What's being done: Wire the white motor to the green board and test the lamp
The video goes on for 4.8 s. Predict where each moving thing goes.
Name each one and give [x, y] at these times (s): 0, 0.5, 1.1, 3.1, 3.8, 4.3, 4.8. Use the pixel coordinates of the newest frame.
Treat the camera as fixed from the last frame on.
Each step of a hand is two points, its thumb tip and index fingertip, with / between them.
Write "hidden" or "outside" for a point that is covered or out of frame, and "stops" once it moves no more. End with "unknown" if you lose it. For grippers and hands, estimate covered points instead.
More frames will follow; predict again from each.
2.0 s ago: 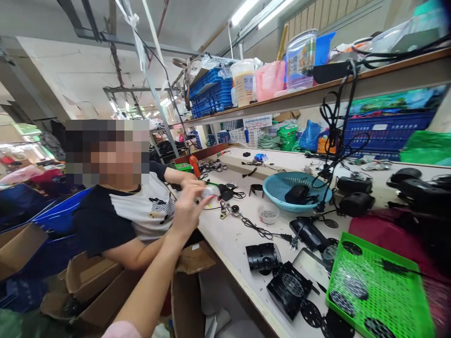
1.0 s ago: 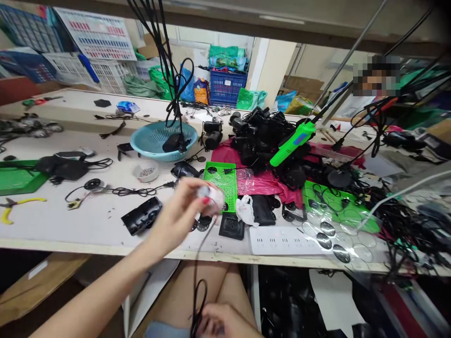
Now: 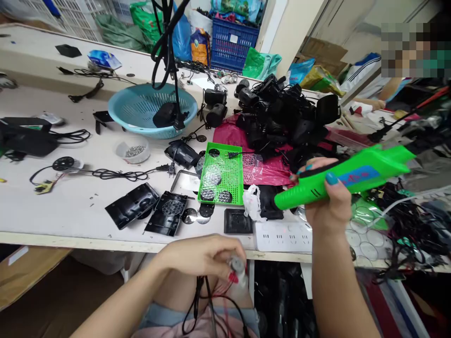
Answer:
white motor with wired green board and black cord: [237, 268] [243, 222] [239, 227] [241, 227] [228, 234] [226, 241] [225, 244]
green electric screwdriver: [342, 178] [326, 194] [304, 215] [324, 208] [343, 157] stops
left hand: [241, 275]/[246, 266] [245, 228]/[248, 215] [248, 233]/[249, 223] [248, 234]/[247, 221] [231, 255]/[233, 218] [222, 254]/[222, 230] [225, 259]/[224, 229]
right hand: [322, 175]/[315, 169] [357, 212]/[293, 185] [325, 237]/[277, 199] [348, 207]/[328, 172] [238, 255]/[233, 251] [232, 253]/[229, 255] [232, 256]/[230, 256]

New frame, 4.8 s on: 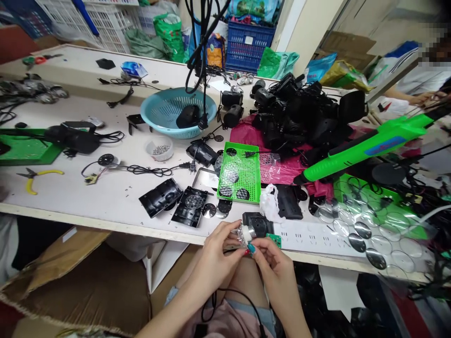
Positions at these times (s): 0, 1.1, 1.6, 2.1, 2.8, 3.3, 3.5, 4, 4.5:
white motor with wired green board and black cord: [245, 236] hidden hidden hidden [228, 230] [226, 233] stops
yellow-handled pliers: [35, 177] [35, 177] [35, 177] [165, 210] [280, 289] [253, 271] [252, 268] [259, 268] [252, 267]
left hand: [244, 249]/[243, 221] [108, 202]/[115, 203] [17, 169]/[5, 165] [112, 247]/[130, 231] [223, 233]/[230, 218] [234, 239]/[227, 229] [234, 240]/[227, 230] [234, 241]/[231, 230] [235, 240]/[231, 229]

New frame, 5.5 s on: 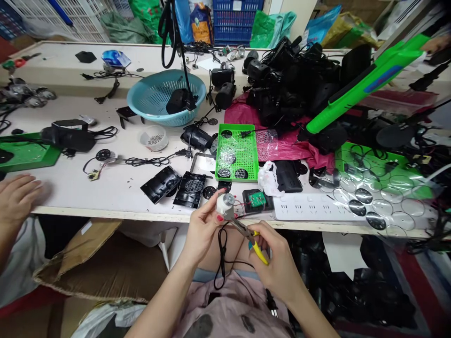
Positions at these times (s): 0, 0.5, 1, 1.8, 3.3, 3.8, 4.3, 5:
white motor with wired green board and black cord: [225, 205] [223, 204] [222, 209] [230, 211] hidden [207, 207] [218, 216] [214, 205]
yellow-handled pliers: [252, 239] [245, 238] [257, 236] [252, 237] [236, 237] [226, 244] [233, 240] [231, 242]
left hand: [225, 214]/[225, 191] [230, 219]/[216, 189] [219, 218]/[224, 193] [233, 227]/[229, 194] unknown
right hand: [256, 252]/[246, 238] [248, 251]/[238, 237] [259, 244]/[250, 234] [258, 243]/[249, 234] [237, 247]/[233, 243] [227, 256]/[222, 248] [237, 244]/[232, 241] [228, 244]/[220, 237]

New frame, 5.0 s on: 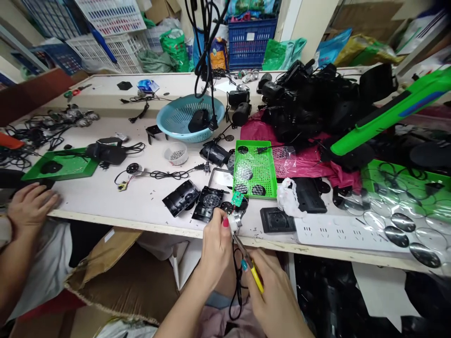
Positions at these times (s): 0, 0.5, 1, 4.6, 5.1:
white motor with wired green board and black cord: [234, 223] hidden hidden [242, 232] [247, 235]
yellow-handled pliers: [250, 264] [251, 260] [252, 257] [258, 260] [261, 265]

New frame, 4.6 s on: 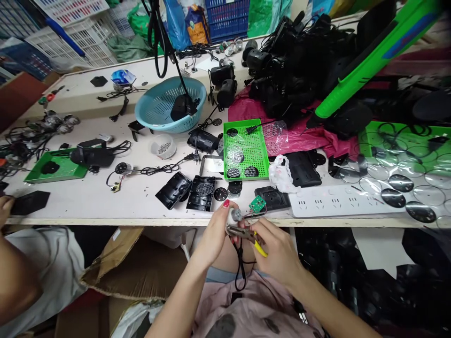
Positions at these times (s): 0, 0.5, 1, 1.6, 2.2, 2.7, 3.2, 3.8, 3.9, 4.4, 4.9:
white motor with wired green board and black cord: [234, 216] [238, 218] [235, 219] [236, 207] [245, 210] [249, 219] [250, 221] [235, 209] [236, 209] [231, 220] [229, 223]
yellow-handled pliers: [254, 239] [257, 243] [254, 253] [260, 242] [268, 221] [277, 214] [277, 216] [272, 234] [264, 243] [264, 252] [264, 253]
left hand: [227, 201]/[237, 214] [226, 206]/[240, 216] [221, 210]/[235, 213] [233, 201]/[239, 198] [252, 219]/[243, 198] [257, 241]/[249, 210] [249, 235]/[249, 214] [229, 221]/[227, 214] [232, 220]/[228, 215] [229, 231]/[229, 216] [228, 237]/[225, 224]
right hand: [256, 239]/[249, 238] [260, 244]/[254, 243] [258, 254]/[252, 253] [253, 244]/[249, 239] [257, 225]/[253, 214] [261, 220]/[259, 208] [262, 222]/[259, 213] [263, 249]/[259, 235] [259, 254]/[251, 242] [262, 262]/[245, 237] [266, 262]/[247, 235]

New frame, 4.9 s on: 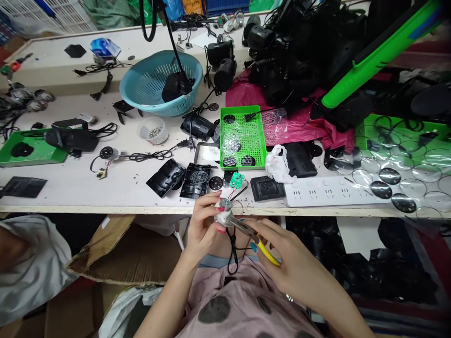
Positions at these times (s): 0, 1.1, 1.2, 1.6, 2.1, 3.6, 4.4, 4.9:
white motor with wired green board and black cord: [224, 212] [222, 216] [221, 215] [217, 215] [216, 205] [220, 214] [218, 206] [229, 210]
yellow-handled pliers: [258, 241] [257, 241] [255, 239] [249, 238] [242, 233] [240, 244] [238, 240] [244, 234]
left hand: [222, 226]/[220, 213] [227, 233]/[229, 235] [230, 242]/[222, 221] [210, 218]/[217, 208] [207, 201]/[219, 199] [205, 211]/[220, 208] [204, 203]/[221, 201] [220, 197]/[234, 210]
right hand: [259, 249]/[242, 224] [253, 241]/[252, 237] [253, 237]/[252, 237] [255, 235]/[246, 237] [244, 239]/[235, 229] [239, 243]/[237, 242] [236, 239]/[230, 234] [245, 234]/[241, 233]

